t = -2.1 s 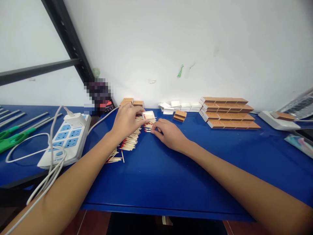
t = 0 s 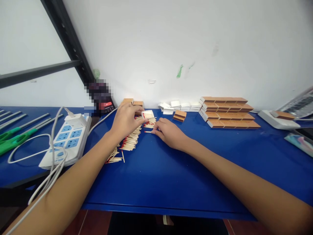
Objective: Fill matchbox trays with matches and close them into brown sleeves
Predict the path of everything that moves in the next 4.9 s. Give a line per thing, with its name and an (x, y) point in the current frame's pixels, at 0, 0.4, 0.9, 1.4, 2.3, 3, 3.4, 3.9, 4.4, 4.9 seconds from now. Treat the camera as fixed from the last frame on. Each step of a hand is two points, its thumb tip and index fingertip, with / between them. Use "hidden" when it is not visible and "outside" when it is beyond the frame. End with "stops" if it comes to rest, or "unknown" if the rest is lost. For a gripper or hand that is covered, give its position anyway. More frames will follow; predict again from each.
white matchbox tray: (148, 114) (150, 120) (149, 116) (148, 116) (148, 116) (148, 115) (148, 116) (147, 115) (149, 118) (154, 122)
red-tipped match: (149, 132) (154, 121) hidden hidden hidden hidden hidden hidden hidden hidden
red-tipped match: hidden hidden hidden hidden hidden hidden hidden (154, 128) (156, 125) (156, 122)
left hand: (146, 120)/(145, 112) (149, 126)/(148, 118) (148, 122)/(146, 115) (147, 122)/(145, 113) (147, 122)/(145, 114) (146, 121)/(144, 113) (146, 121)/(145, 113) (147, 121)/(144, 113) (147, 123)/(146, 115) (154, 129)/(153, 119)
right hand: (153, 131)/(155, 133) (160, 120)/(161, 122) (161, 120)/(162, 121) (162, 126)/(162, 127) (160, 127)/(161, 129) (154, 129)/(155, 127) (156, 127)/(157, 129) (157, 129)/(158, 130) (161, 124)/(161, 126) (161, 121)/(160, 123)

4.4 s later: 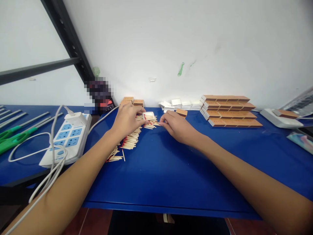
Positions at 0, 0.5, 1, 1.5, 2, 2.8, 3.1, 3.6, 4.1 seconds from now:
white matchbox tray: (149, 116) (155, 120) (150, 113) (150, 113) (150, 114) stops
left hand: (147, 122)/(146, 113) (155, 127)/(154, 118) (148, 119)/(146, 112) (148, 119)/(146, 111) (147, 120)/(146, 112) stops
right hand: (161, 123)/(161, 125) (161, 119)/(161, 121) (163, 123)/(163, 124) (165, 124)/(165, 126) (162, 125)/(162, 126) (160, 128)/(158, 128) (159, 130)/(161, 133) stops

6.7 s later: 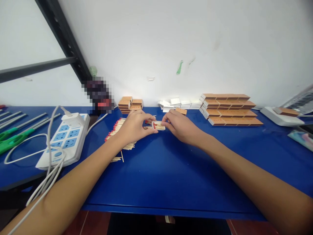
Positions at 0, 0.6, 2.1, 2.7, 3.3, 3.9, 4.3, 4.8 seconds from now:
white matchbox tray: (158, 125) (157, 123) (157, 123) (148, 112) (148, 113) (150, 117) (156, 121) (147, 112)
red-tipped match: hidden hidden hidden (145, 132) (144, 133) (155, 124) (157, 121) hidden
left hand: (157, 132)/(156, 122) (157, 131)/(156, 121) (158, 130)/(156, 121) (147, 118)/(144, 112) (147, 119)/(145, 111) (148, 123)/(146, 114) (155, 128)/(154, 119) (147, 118)/(145, 112)
right hand: (163, 123)/(163, 125) (163, 124)/(164, 125) (161, 120)/(161, 122) (151, 132)/(148, 132) (150, 133)/(150, 134) (160, 123)/(161, 125) (161, 119)/(160, 122) (153, 131)/(154, 132)

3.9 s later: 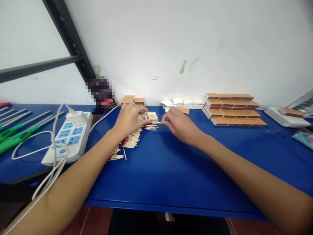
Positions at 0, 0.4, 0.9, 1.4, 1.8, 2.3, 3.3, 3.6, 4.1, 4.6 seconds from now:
white matchbox tray: (152, 116) (158, 120) (149, 111) (150, 112) (150, 115) (150, 116) (155, 119) (149, 113) stops
red-tipped match: hidden hidden hidden (148, 130) (151, 130) (150, 132) (155, 116) hidden hidden hidden
red-tipped match: hidden hidden hidden hidden hidden hidden hidden (150, 128) (156, 130) (158, 129)
left hand: (150, 122)/(148, 113) (157, 127)/(156, 118) (149, 117)/(147, 111) (150, 117)/(148, 111) (149, 120)/(147, 113) (148, 120)/(147, 114) (156, 125)/(153, 117) (151, 118)/(147, 111) stops
right hand: (162, 122)/(163, 124) (163, 118)/(162, 121) (155, 130)/(156, 131) (152, 129)/(152, 130) (158, 124)/(158, 127) (153, 130)/(153, 130) (161, 117)/(160, 119) (156, 127)/(156, 127) (162, 128)/(164, 131) (166, 128)/(167, 130)

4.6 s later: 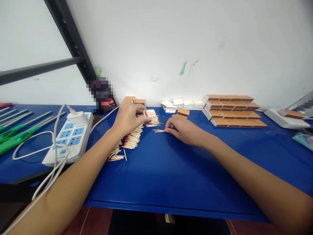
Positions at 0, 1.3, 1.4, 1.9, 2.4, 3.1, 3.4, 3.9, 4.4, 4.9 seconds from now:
white matchbox tray: (150, 114) (151, 114) (151, 115) (157, 119) (151, 113) (151, 113) (150, 113) (151, 116) (157, 120) (149, 112)
red-tipped match: (158, 130) (157, 130) (157, 129) (157, 119) hidden hidden hidden hidden hidden hidden
red-tipped match: (159, 132) (158, 131) (158, 131) (158, 131) (151, 130) (153, 131) (154, 132) (155, 128) (159, 118) hidden
left hand: (150, 119)/(147, 111) (151, 121)/(147, 114) (151, 122)/(148, 114) (157, 126)/(154, 117) (151, 120)/(148, 113) (150, 120)/(147, 113) (151, 120)/(147, 114) (150, 121)/(148, 115) (158, 127)/(156, 120) (150, 117)/(147, 113)
right hand: (166, 129)/(168, 131) (164, 130)/(164, 133) (164, 127)/(164, 129) (165, 119)/(164, 122) (156, 129)/(156, 129) (158, 129)/(159, 130) (160, 130)/(161, 133) (162, 126)/(162, 128) (164, 119)/(163, 120) (155, 129)/(154, 130)

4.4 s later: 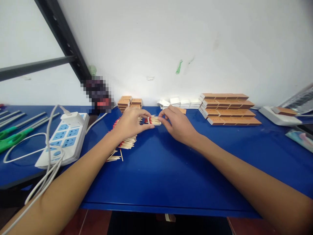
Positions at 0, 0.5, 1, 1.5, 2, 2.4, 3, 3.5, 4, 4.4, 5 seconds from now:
white matchbox tray: (154, 120) (146, 112) (147, 112) (152, 120) (146, 111) (146, 111) (146, 111) (147, 113) (154, 120) (148, 113) (146, 111)
red-tipped match: hidden (148, 129) (148, 127) (154, 119) hidden hidden hidden hidden hidden hidden hidden
red-tipped match: hidden hidden hidden hidden hidden (148, 126) (146, 131) (146, 130) (155, 118) hidden hidden
left hand: (155, 127)/(152, 119) (147, 117)/(144, 113) (147, 118)/(144, 112) (152, 127)/(150, 119) (147, 117)/(143, 112) (145, 116)/(142, 111) (146, 116)/(143, 111) (146, 118)/(144, 112) (154, 126)/(151, 119) (150, 119)/(146, 112) (146, 117)/(143, 112)
right hand: (161, 118)/(160, 120) (152, 129)/(151, 130) (154, 127)/(154, 129) (160, 118)/(160, 120) (158, 123)/(158, 123) (158, 123)/(159, 125) (151, 128)/(151, 128) (152, 128)/(152, 130) (161, 117)/(161, 118) (160, 118)/(160, 119) (156, 123)/(157, 123)

